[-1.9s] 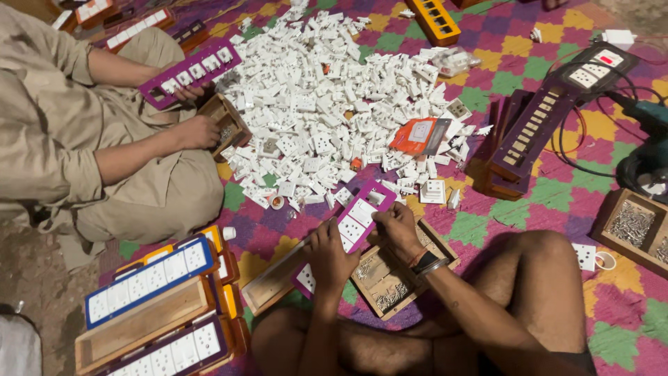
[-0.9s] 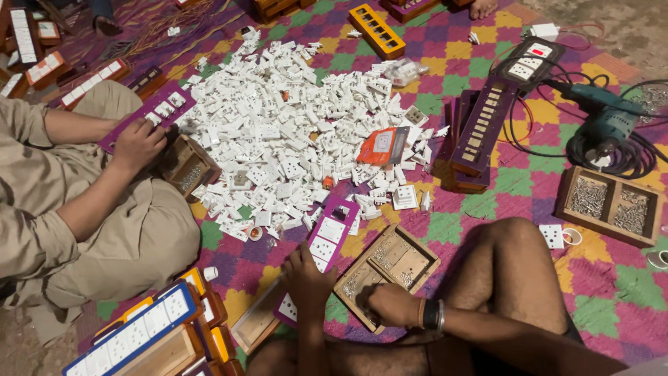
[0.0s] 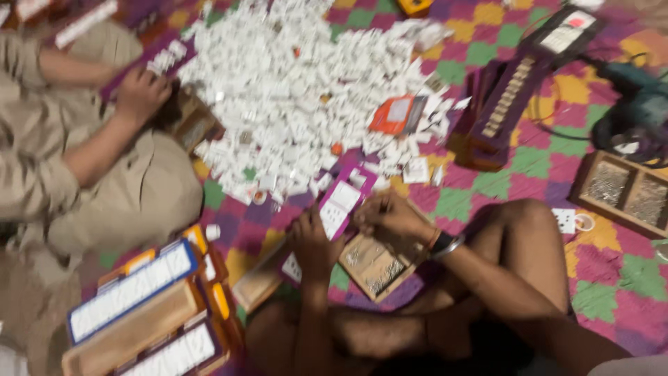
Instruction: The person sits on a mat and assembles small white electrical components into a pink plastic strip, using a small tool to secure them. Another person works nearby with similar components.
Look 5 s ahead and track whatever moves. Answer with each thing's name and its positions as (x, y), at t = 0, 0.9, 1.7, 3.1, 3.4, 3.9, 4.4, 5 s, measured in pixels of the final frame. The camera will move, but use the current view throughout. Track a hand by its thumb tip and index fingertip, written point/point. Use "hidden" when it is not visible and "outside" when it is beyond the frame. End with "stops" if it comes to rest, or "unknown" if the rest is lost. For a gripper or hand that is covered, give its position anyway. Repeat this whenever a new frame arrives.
right hand: (363, 215)/(358, 219) (348, 180)/(348, 179) (311, 206)/(297, 127) (379, 276)/(377, 275) (384, 274)/(379, 270) (370, 221)/(367, 220) (361, 204)/(358, 204) (356, 203)/(357, 200)

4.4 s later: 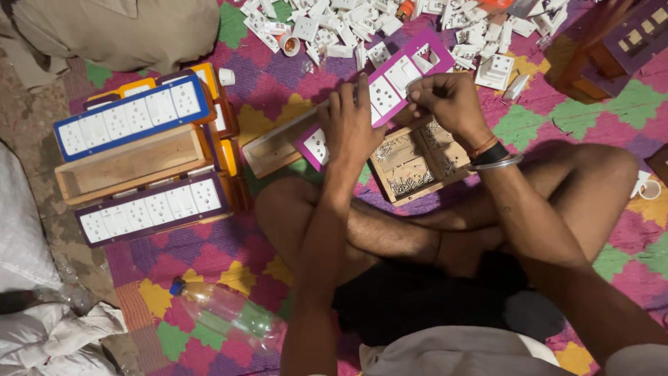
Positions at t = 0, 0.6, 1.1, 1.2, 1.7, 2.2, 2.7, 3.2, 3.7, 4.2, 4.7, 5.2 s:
pink plastic strip with white sockets and switches: (374, 101) (371, 103) (369, 104) (367, 102) (363, 105) (365, 104) (369, 94) (361, 101) (362, 103) (373, 94) (394, 108) (397, 129)
left hand: (382, 125)/(362, 76) (382, 124)/(358, 76) (381, 126)/(355, 78) (379, 123)/(352, 77) (385, 121)/(352, 77) (383, 123)/(351, 79) (385, 120)/(359, 69) (385, 113)/(359, 63) (388, 114)/(359, 66) (387, 118)/(361, 67) (409, 129)/(429, 72) (410, 140)/(423, 78)
right hand: (415, 91)/(411, 90) (411, 88)/(412, 85) (403, 89)/(408, 93) (403, 101)/(404, 105) (396, 184)/(384, 173) (403, 168)/(397, 163) (422, 78)/(417, 82) (396, 47)/(395, 46) (392, 55)/(398, 45) (437, 32)/(436, 34) (440, 27)/(430, 46) (444, 36)/(432, 61)

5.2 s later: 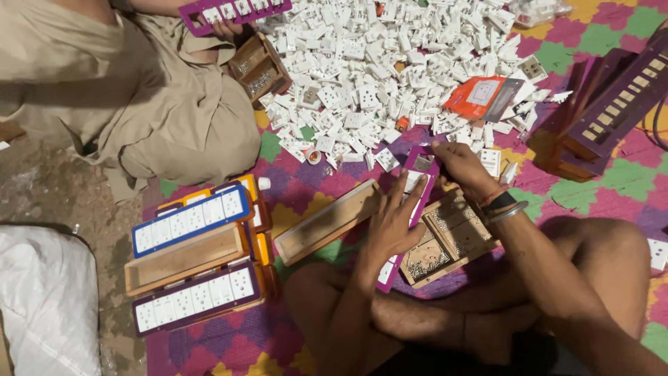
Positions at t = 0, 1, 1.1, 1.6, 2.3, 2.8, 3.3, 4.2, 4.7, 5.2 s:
pink plastic strip with white sockets and switches: (407, 217) (374, 215) (374, 217) (392, 230) stops
left hand: (420, 226)/(421, 175) (385, 209)/(378, 169) (387, 207)/(383, 171) (390, 215)/(413, 197) (388, 222)/(409, 199) (388, 220)/(416, 199) (388, 220)/(414, 197) stops
right hand: (434, 143)/(429, 161) (447, 244)/(446, 238) (448, 244)/(446, 238) (445, 240)/(448, 237) (452, 242)/(447, 233) (439, 191)/(436, 198) (418, 181)/(414, 186) (416, 183)/(412, 184) (414, 185)/(412, 179) (415, 189)/(416, 179)

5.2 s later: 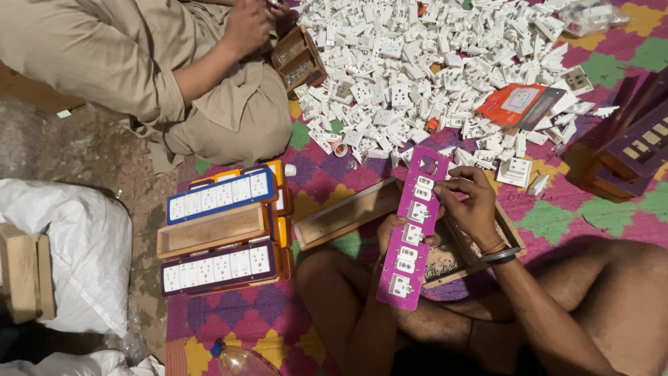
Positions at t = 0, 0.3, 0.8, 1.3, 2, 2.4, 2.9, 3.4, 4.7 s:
pink plastic strip with white sockets and switches: (413, 228) (413, 228) (415, 229) (418, 229) (413, 225) (411, 225) (419, 224) (414, 223) (404, 210)
left hand: (403, 219)/(431, 197) (403, 220)/(436, 199) (404, 216)/(431, 196) (407, 219)/(433, 198) (402, 212)/(425, 205) (403, 209)/(426, 198) (406, 210)/(429, 206) (403, 211)/(430, 190) (399, 205)/(436, 193)
right hand: (438, 190)/(440, 181) (438, 190)/(440, 180) (440, 193)/(442, 183) (440, 189)/(444, 183) (446, 205)/(440, 180) (440, 212)/(441, 181) (434, 220)/(443, 180) (474, 246)/(467, 228) (450, 184)/(449, 182)

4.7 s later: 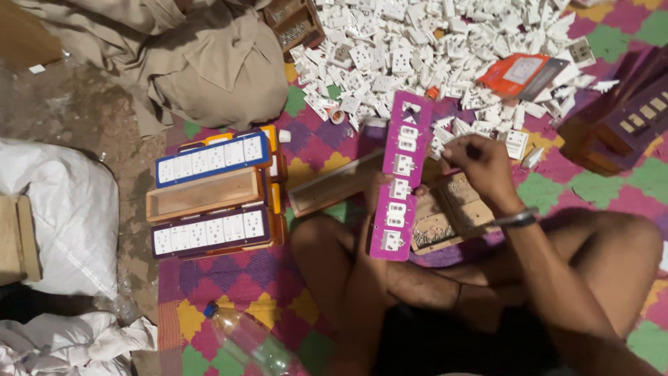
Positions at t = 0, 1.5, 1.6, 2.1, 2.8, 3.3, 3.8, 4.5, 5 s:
left hand: (397, 172)/(434, 161) (388, 173)/(416, 165) (387, 172)/(414, 164) (385, 173)/(413, 163) (383, 171)/(405, 166) (385, 172)/(404, 165) (382, 177)/(412, 160) (378, 182)/(408, 159) (380, 183)/(406, 158)
right hand: (448, 153)/(447, 151) (419, 153)/(418, 144) (420, 158)/(418, 148) (428, 169)/(421, 148) (416, 186)/(416, 152) (417, 183)/(419, 149) (448, 177)/(442, 180) (428, 229)/(421, 217) (430, 239)/(422, 223)

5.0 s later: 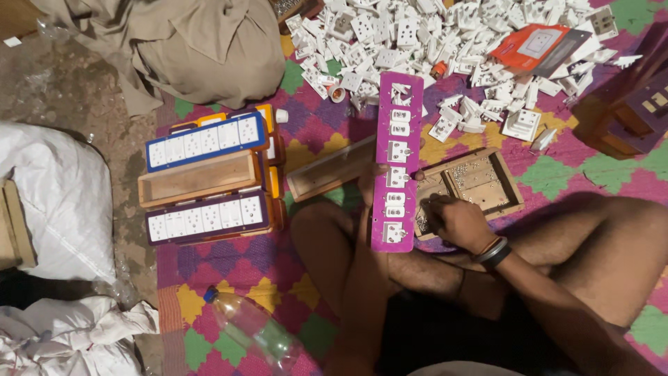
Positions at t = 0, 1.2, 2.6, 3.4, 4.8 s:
pink plastic strip with white sockets and switches: (397, 163) (404, 168) (405, 165) (414, 165) (421, 171)
left hand: (383, 166)/(411, 139) (394, 164)/(424, 149) (396, 162)/(422, 145) (406, 175)/(410, 133) (419, 177)/(419, 122)
right hand: (433, 222)/(425, 206) (460, 203)/(463, 197) (454, 159)/(457, 154) (422, 121)/(420, 115) (434, 112)/(447, 105)

